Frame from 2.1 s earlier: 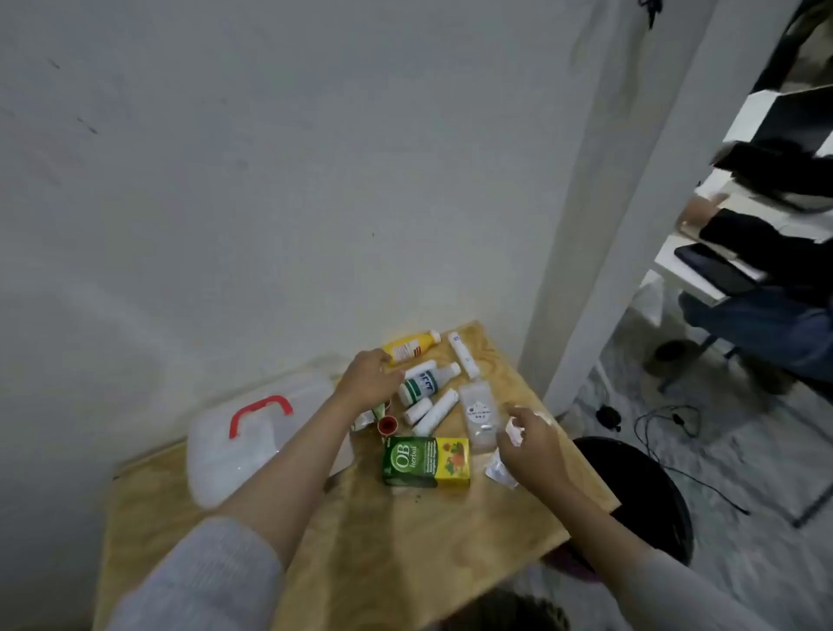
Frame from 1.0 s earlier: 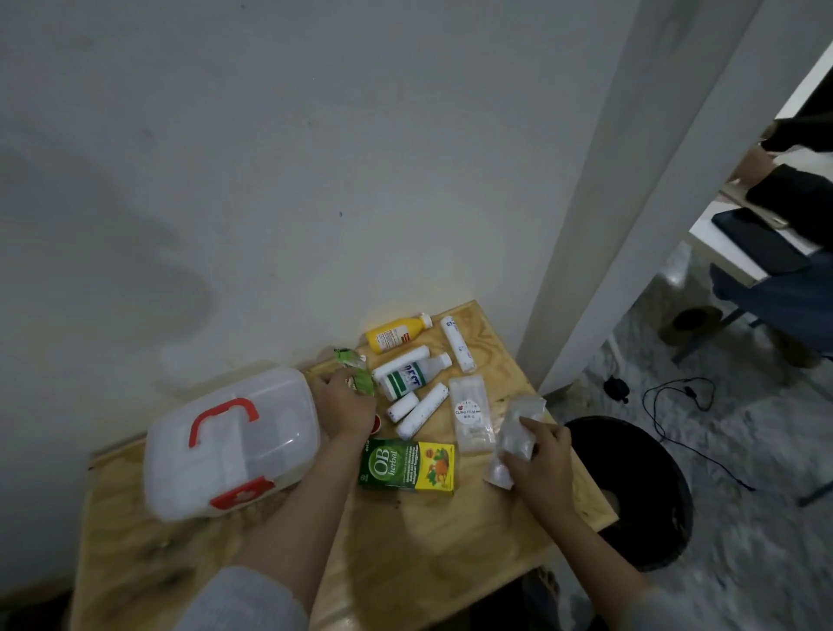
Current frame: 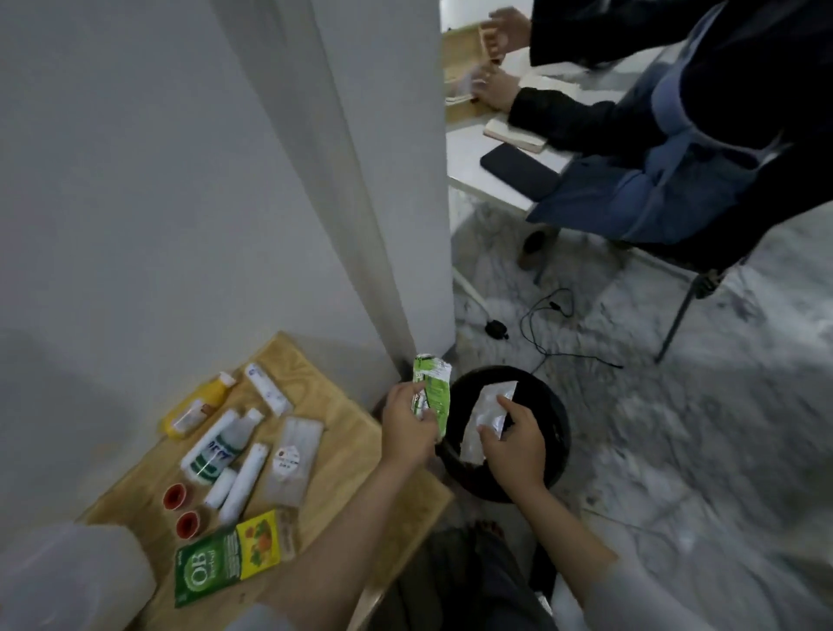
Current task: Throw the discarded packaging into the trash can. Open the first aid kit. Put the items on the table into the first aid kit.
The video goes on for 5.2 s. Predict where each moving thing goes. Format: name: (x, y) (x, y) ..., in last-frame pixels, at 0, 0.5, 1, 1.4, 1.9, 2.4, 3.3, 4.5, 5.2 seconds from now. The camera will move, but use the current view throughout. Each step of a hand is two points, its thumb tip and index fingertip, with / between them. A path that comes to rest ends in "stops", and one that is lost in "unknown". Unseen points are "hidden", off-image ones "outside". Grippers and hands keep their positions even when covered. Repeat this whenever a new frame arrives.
green and white wrapper: (432, 392) (525, 410) hidden hidden hidden hidden hidden hidden hidden
first aid kit with clear lid and red handle: (72, 582) (72, 582) (72, 582) (72, 582) (72, 582) (61, 572) (19, 626) outside outside
green and yellow OB Herbal box: (233, 557) (233, 557) (233, 557) (233, 557) (233, 557) (233, 557) (233, 557) (233, 557) (183, 617)
left hand: (426, 413)/(424, 388) (511, 421)/(492, 406) (444, 409)/(426, 382) (174, 555)/(153, 527) outside outside outside outside outside
right hand: (486, 424)/(500, 396) (530, 420)/(539, 402) (480, 416)/(486, 395) (241, 510)/(229, 481) outside outside outside (99, 598)/(73, 574) outside/(198, 590)

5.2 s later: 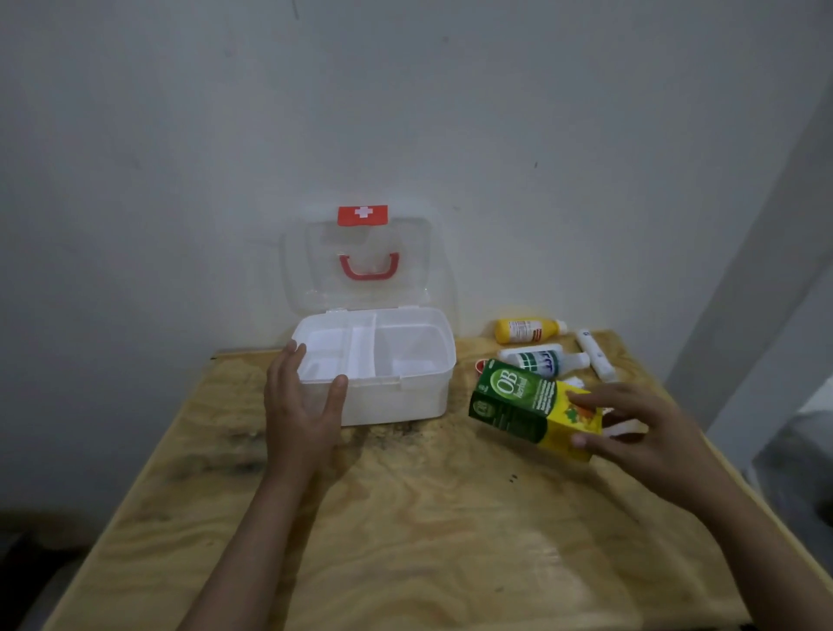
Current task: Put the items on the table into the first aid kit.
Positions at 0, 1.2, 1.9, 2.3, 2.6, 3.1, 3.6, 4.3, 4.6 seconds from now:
green and yellow OB Herbal box: (535, 410) (388, 357) stops
clear plastic packet with round label: (611, 411) (611, 411) (611, 411) (611, 411) (607, 413) (642, 411) (440, 327) (392, 345) hidden
right hand: (580, 443)/(568, 396) (389, 369)/(397, 353) (429, 323)/(421, 307) (586, 388)/(592, 373) (576, 444)/(588, 422) (637, 447)/(663, 445) (452, 332)/(464, 316) (384, 358)/(398, 327) (389, 368)/(386, 323)

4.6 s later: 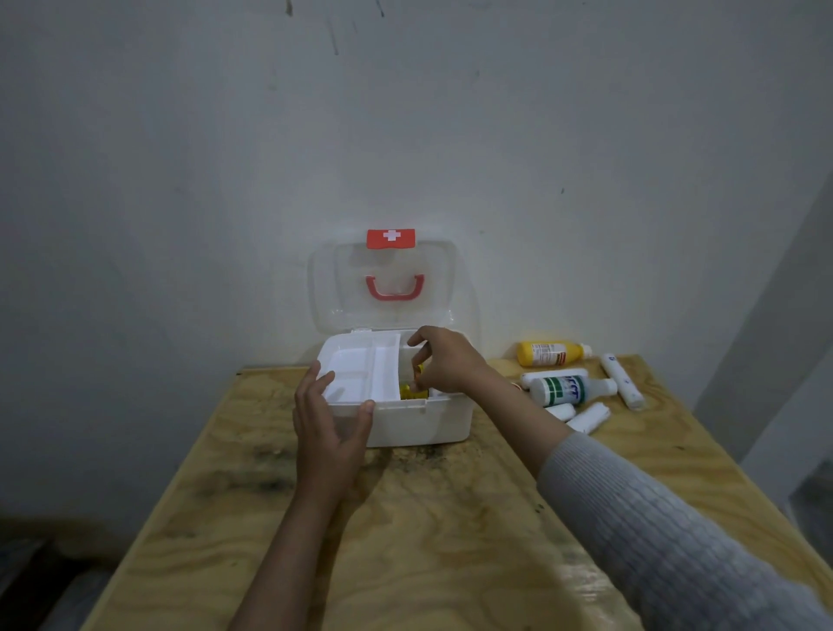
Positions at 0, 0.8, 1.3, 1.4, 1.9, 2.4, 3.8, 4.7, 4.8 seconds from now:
white bottle with green label: (570, 389) (570, 389) (582, 394) (584, 393) (548, 346) (427, 380) (411, 377) stops
yellow bottle with white cap: (552, 353) (552, 353) (552, 353) (552, 353) (552, 353) (552, 353) (550, 353) (513, 300) (496, 310)
right hand: (413, 390)/(411, 345) (602, 373)/(593, 359) (617, 397)/(597, 380) (618, 395)/(600, 381) (575, 326)/(564, 309) (437, 355)/(423, 339) (587, 354)/(576, 345) (545, 280)/(528, 266) (526, 280)/(512, 267)

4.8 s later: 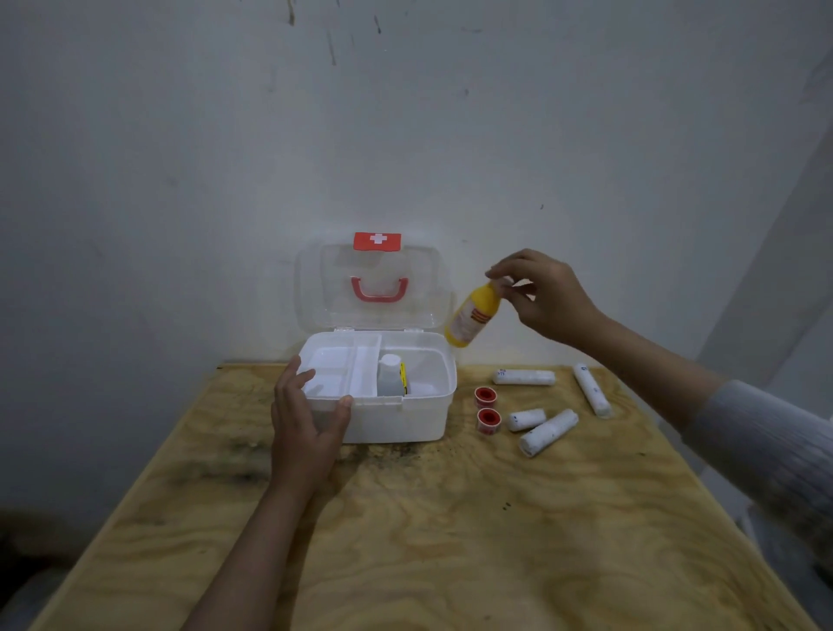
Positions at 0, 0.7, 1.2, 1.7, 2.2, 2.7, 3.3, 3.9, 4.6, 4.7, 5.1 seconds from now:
yellow bottle with white cap: (474, 314) (425, 384) stops
long white bandage roll: (549, 432) (549, 432) (549, 432) (548, 432) (619, 373) (600, 379) (538, 339) (441, 352) stops
long white bandage roll: (592, 389) (592, 389) (592, 389) (592, 389) (592, 389) (589, 383) (534, 347) (431, 359) (430, 349) stops
right hand: (503, 287)/(491, 275) (434, 376)/(423, 361) (545, 413)/(529, 397) (575, 430)/(566, 422) (621, 388)/(622, 384) (578, 397)/(599, 388) (547, 364)/(553, 349) (444, 359)/(434, 349) (493, 369)/(486, 348) (513, 394)/(505, 373) (540, 429)/(531, 420)

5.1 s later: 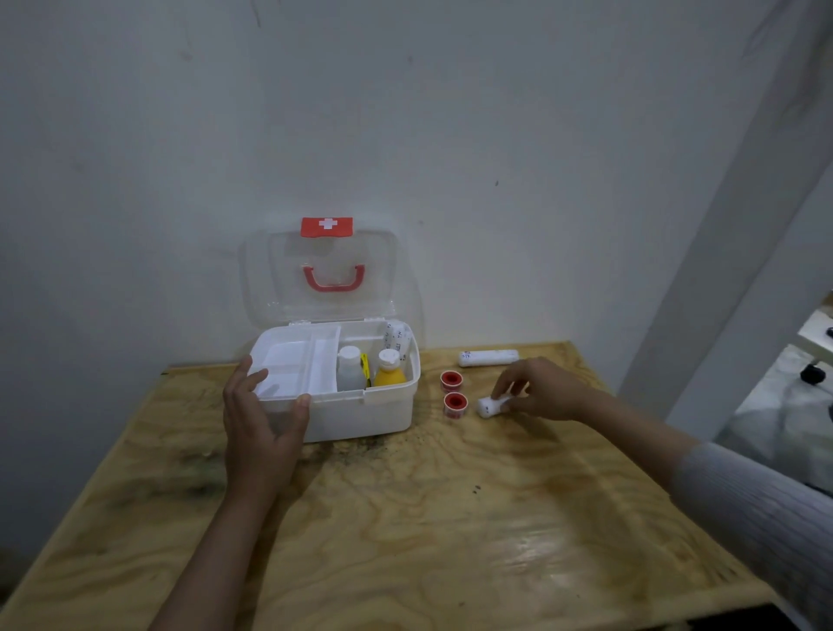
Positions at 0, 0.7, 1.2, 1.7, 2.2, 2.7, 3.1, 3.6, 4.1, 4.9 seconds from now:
long white bandage roll: (488, 356) (488, 356) (488, 356) (488, 356) (486, 357) (464, 328) (347, 321) (311, 368) stops
short white bandage roll: (495, 405) (322, 334) (276, 380) stops
left hand: (304, 399)/(267, 371) (304, 387)/(247, 344) stops
right hand: (506, 409)/(497, 400) (339, 332)/(330, 323) (293, 370)/(284, 368) (415, 317)/(412, 314) (515, 367)/(504, 349) (480, 342)/(485, 335) (352, 329)/(362, 320) (304, 364)/(319, 353) (426, 343)/(425, 336) (458, 414)/(451, 401)

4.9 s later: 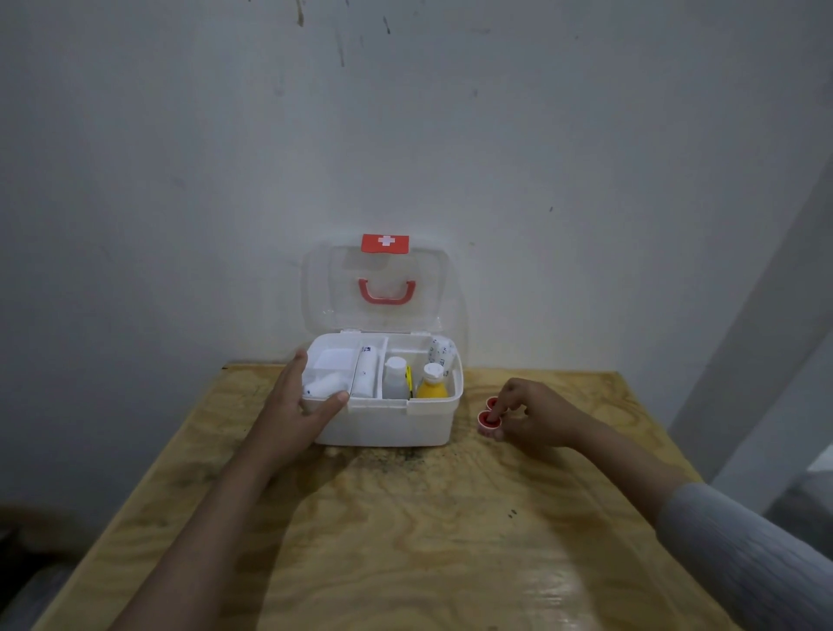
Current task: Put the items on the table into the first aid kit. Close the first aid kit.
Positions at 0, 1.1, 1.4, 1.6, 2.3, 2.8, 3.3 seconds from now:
first aid kit with clear lid and red handle: (383, 356) (383, 356) (383, 356) (383, 356) (382, 358) (371, 376) (377, 390)
red and white tape roll: (488, 423) (341, 331) (324, 358) stops
red and white tape roll: (493, 405) (365, 321) (341, 349) stops
left hand: (346, 391)/(305, 345) (349, 390)/(303, 346) (350, 391)/(305, 344) (350, 391)/(306, 345) (353, 393)/(311, 344) (351, 407)/(272, 342) (363, 415)/(328, 352)
right hand: (497, 435)/(490, 421) (337, 340)/(344, 329) (319, 365)/(328, 356) (327, 359)/(328, 347) (387, 262)/(388, 242) (389, 372)/(395, 344) (393, 412)/(400, 361)

